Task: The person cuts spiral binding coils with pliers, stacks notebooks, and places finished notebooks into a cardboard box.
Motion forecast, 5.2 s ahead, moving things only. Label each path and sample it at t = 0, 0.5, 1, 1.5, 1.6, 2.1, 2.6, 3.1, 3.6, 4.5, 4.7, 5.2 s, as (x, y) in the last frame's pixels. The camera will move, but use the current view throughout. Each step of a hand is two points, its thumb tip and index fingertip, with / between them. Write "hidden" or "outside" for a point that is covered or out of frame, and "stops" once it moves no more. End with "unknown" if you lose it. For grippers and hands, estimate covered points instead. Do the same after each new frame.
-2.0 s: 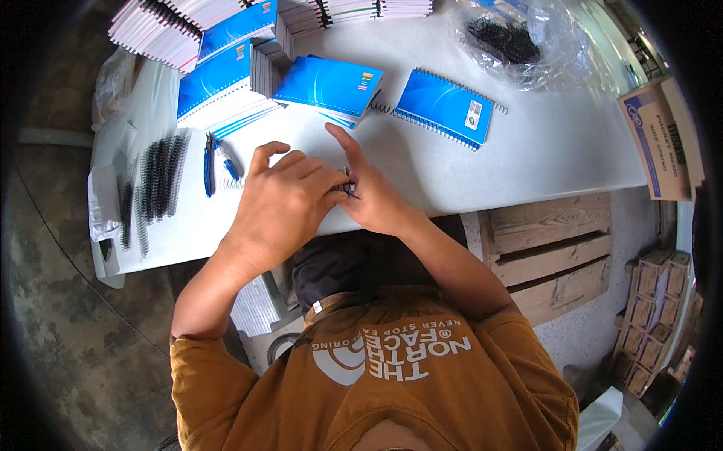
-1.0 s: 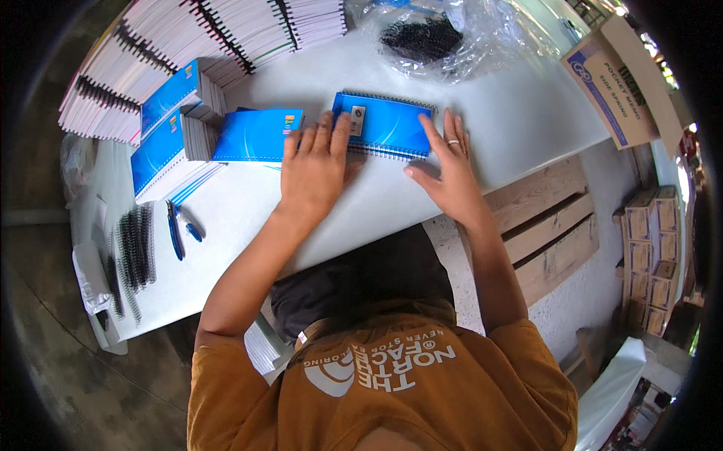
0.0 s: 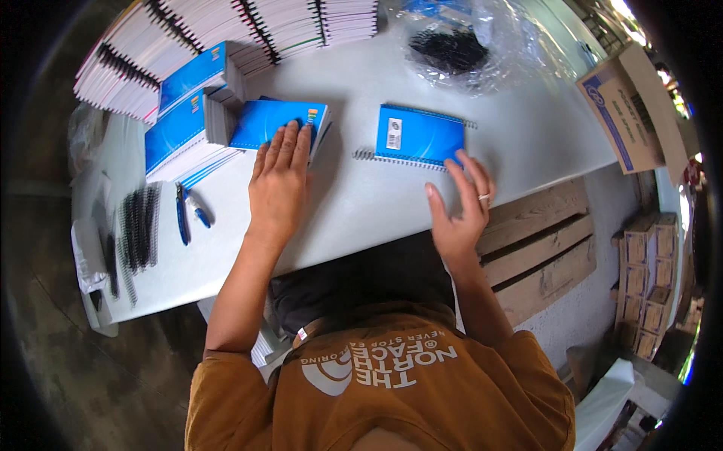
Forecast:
blue pocket notebook: (279, 125) (305, 210) (304, 208) (307, 202) (308, 204) (301, 218) (297, 247) (280, 263) (288, 257) (285, 267) (264, 241) (284, 235)
black spiral coil: hidden (138, 219) (236, 241) (233, 223) (232, 221) (223, 228) (226, 224) (228, 252) (226, 254) (238, 240) (241, 236) (244, 244)
left hand: (314, 165)/(313, 133) (151, 212)/(143, 209) (236, 232)/(242, 216) (239, 217)/(246, 224) (234, 213)/(246, 225) (246, 233)/(239, 205) (309, 294)/(260, 246) (264, 286)/(193, 254) (285, 263)/(249, 233) (305, 281)/(253, 233) (325, 290)/(292, 244) (291, 247)/(289, 223)
right hand: (424, 191)/(442, 164) (328, 212)/(304, 199) (317, 214)/(306, 196) (319, 212)/(307, 190) (320, 214)/(307, 192) (313, 230)/(297, 209) (318, 251)/(287, 230) (301, 268)/(268, 252) (290, 262)/(267, 235) (286, 266)/(257, 244) (285, 256)/(261, 226) (284, 244)/(273, 233)

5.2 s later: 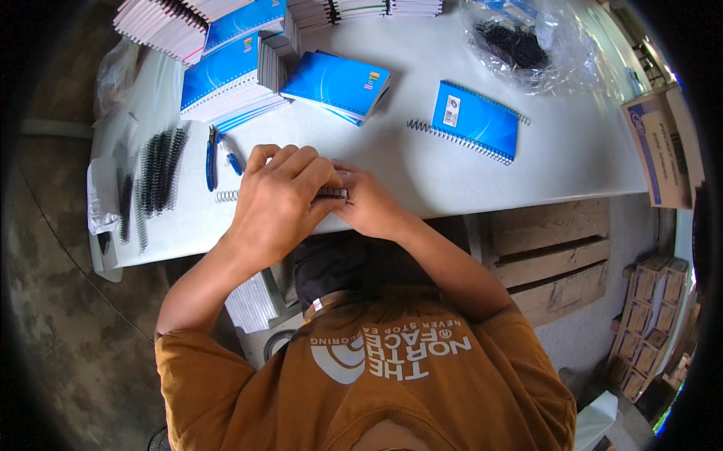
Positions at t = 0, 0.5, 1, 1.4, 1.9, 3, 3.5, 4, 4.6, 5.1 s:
blue pocket notebook: (322, 193) (334, 191) (492, 108) (475, 116) stops
blue pocket notebook: (337, 85) (337, 85) (337, 85) (337, 85) (351, 97) (345, 161) (348, 164) (348, 158) (345, 159) (345, 171)
black spiral coil: (280, 194) (301, 193) (491, 86) (483, 94) stops
black spiral coil: hidden hidden hidden hidden hidden hidden (163, 160) (260, 176) (248, 183) (264, 168)
left hand: (330, 206)/(333, 179) (345, 202)/(342, 152) (473, 128)/(487, 99) (439, 141)/(436, 105) (323, 126)/(327, 91) (294, 166)/(293, 141) (172, 149)/(165, 147) (271, 157)/(276, 180) (270, 137)/(264, 176) (296, 169)/(287, 135)
right hand: (320, 203)/(310, 189) (341, 201)/(335, 182) (522, 151)/(543, 134) (493, 163)/(516, 137) (365, 197)/(358, 149) (357, 167)/(350, 146) (365, 169)/(347, 150) (365, 165)/(352, 143) (362, 167)/(348, 146) (361, 176)/(343, 154)

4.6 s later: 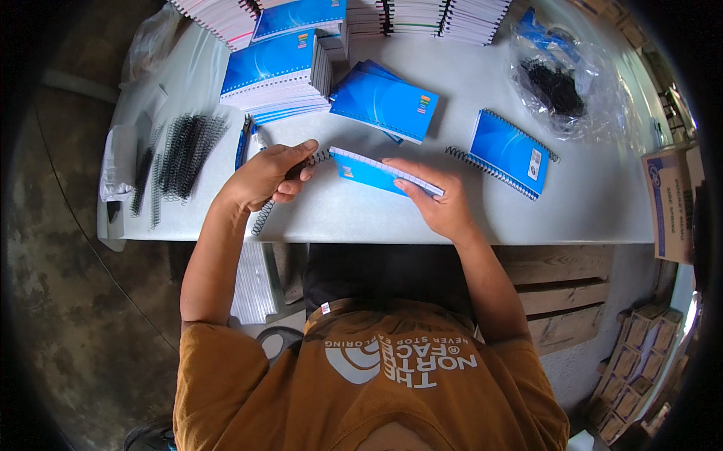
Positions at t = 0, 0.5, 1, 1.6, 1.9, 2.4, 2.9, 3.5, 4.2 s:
blue pocket notebook: (383, 174) (382, 186) (362, 222) (366, 221) (363, 211) (353, 198) (368, 199) (369, 195) (376, 193)
black spiral coil: (282, 180) (301, 168) (283, 186) (302, 190) (315, 186) (321, 181) (327, 180) stops
left hand: (313, 139)/(300, 176) (334, 176)/(330, 140) (352, 245)/(295, 178) (371, 264)/(333, 201) (379, 283)/(362, 213) (376, 214)/(386, 174) (372, 194)/(374, 183) (377, 203)/(383, 181) (382, 203)/(387, 182)
right hand: (398, 185)/(389, 162) (396, 193)/(384, 169) (372, 227)/(351, 209) (363, 232)/(351, 195) (357, 232)/(361, 172) (368, 207)/(395, 139) (359, 199)/(389, 136) stops

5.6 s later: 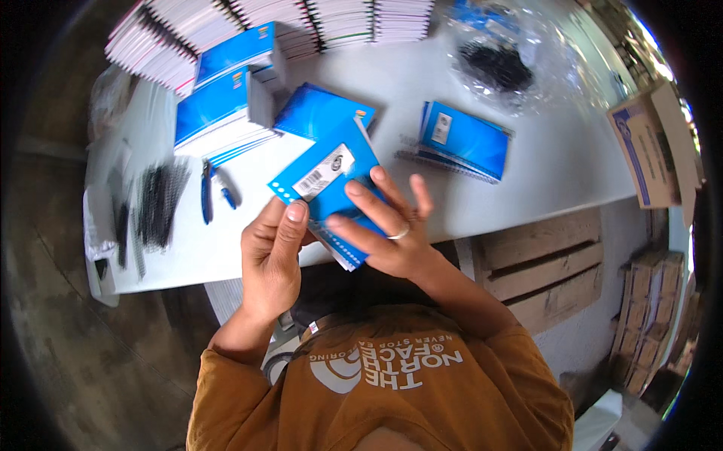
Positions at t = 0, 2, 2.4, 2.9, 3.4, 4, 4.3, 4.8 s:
blue pocket notebook: (333, 189) (335, 192) (331, 218) (328, 244) (320, 252) (315, 257) (318, 249) (301, 247)
black spiral coil: hidden (240, 195) (252, 214) (245, 230) (253, 245) (257, 246) (259, 230) (262, 243)
left hand: (272, 191)/(293, 171) (278, 199)/(271, 181) (289, 219)/(267, 176) (334, 289)/(272, 241) (301, 270)/(225, 236) (351, 304)/(308, 254) (326, 282)/(263, 227) (342, 279)/(268, 220)
right hand: (348, 226)/(334, 210) (347, 205)/(333, 183) (343, 224)/(325, 205) (342, 243)/(315, 225) (333, 253)/(305, 242) (319, 256)/(298, 218) (313, 255)/(300, 205) (312, 249)/(305, 197)

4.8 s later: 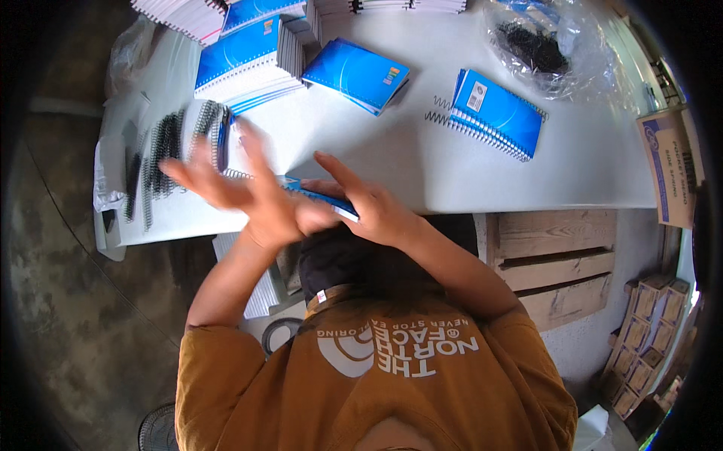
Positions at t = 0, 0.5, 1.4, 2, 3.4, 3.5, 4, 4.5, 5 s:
blue pocket notebook: (320, 198) (322, 177) (355, 184) (504, 111) (492, 107) stops
blue pocket notebook: (357, 74) (357, 74) (357, 74) (357, 74) (361, 157) (361, 161) (361, 147) (358, 151) (353, 179)
black spiral coil: (280, 182) (296, 163) (335, 176) (522, 94) (502, 85) stops
black spiral coil: hidden hidden hidden hidden (188, 150) (204, 140) (268, 160) (256, 141) (266, 160)
left hand: (359, 238)/(288, 163) (372, 209)/(361, 158) (366, 184)/(371, 152) (501, 141)/(496, 104) (203, 131)/(194, 135) (213, 130)/(201, 136) (272, 149)/(280, 150) (289, 137)/(286, 127) (312, 182)/(295, 132)
right hand: (331, 204)/(329, 146) (344, 188)/(358, 111) (357, 184)/(381, 112) (540, 139)/(540, 122) (374, 164)/(358, 145) (371, 166)/(355, 150) (377, 156)/(361, 132) (376, 161)/(359, 138) (366, 184)/(344, 160)

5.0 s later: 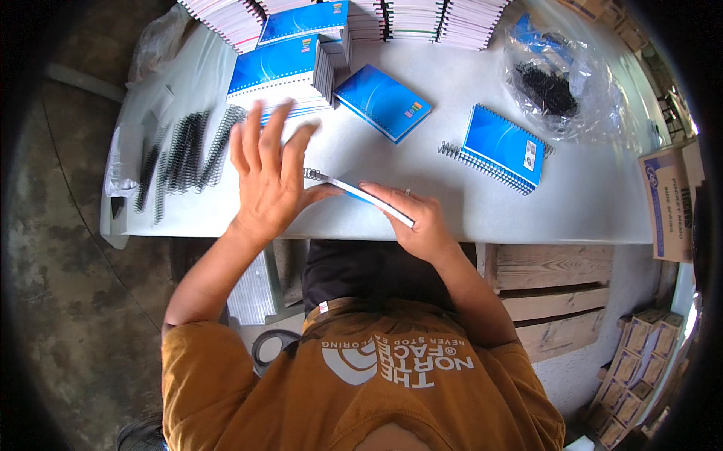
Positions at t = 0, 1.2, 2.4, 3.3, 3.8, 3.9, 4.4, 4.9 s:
blue pocket notebook: (369, 201) (351, 230) (357, 197) (504, 142) stops
blue pocket notebook: (383, 101) (383, 101) (383, 101) (383, 101) (367, 123) (383, 152) (364, 182) (371, 182)
black spiral coil: (291, 173) (310, 212) (334, 184) (496, 161) stops
left hand: (331, 199)/(322, 150) (347, 225)/(264, 159) (388, 233)/(385, 191) (470, 157)/(479, 127) (350, 154)/(355, 140) (310, 152)/(343, 146) (219, 130)/(211, 128) (198, 121)/(195, 125)
right hand: (381, 207)/(364, 183) (365, 232)/(352, 192) (369, 211)/(394, 144) (532, 196)/(526, 171) (407, 211)/(399, 172) (393, 206)/(382, 188) (381, 192)/(369, 172) (383, 189)/(370, 165)

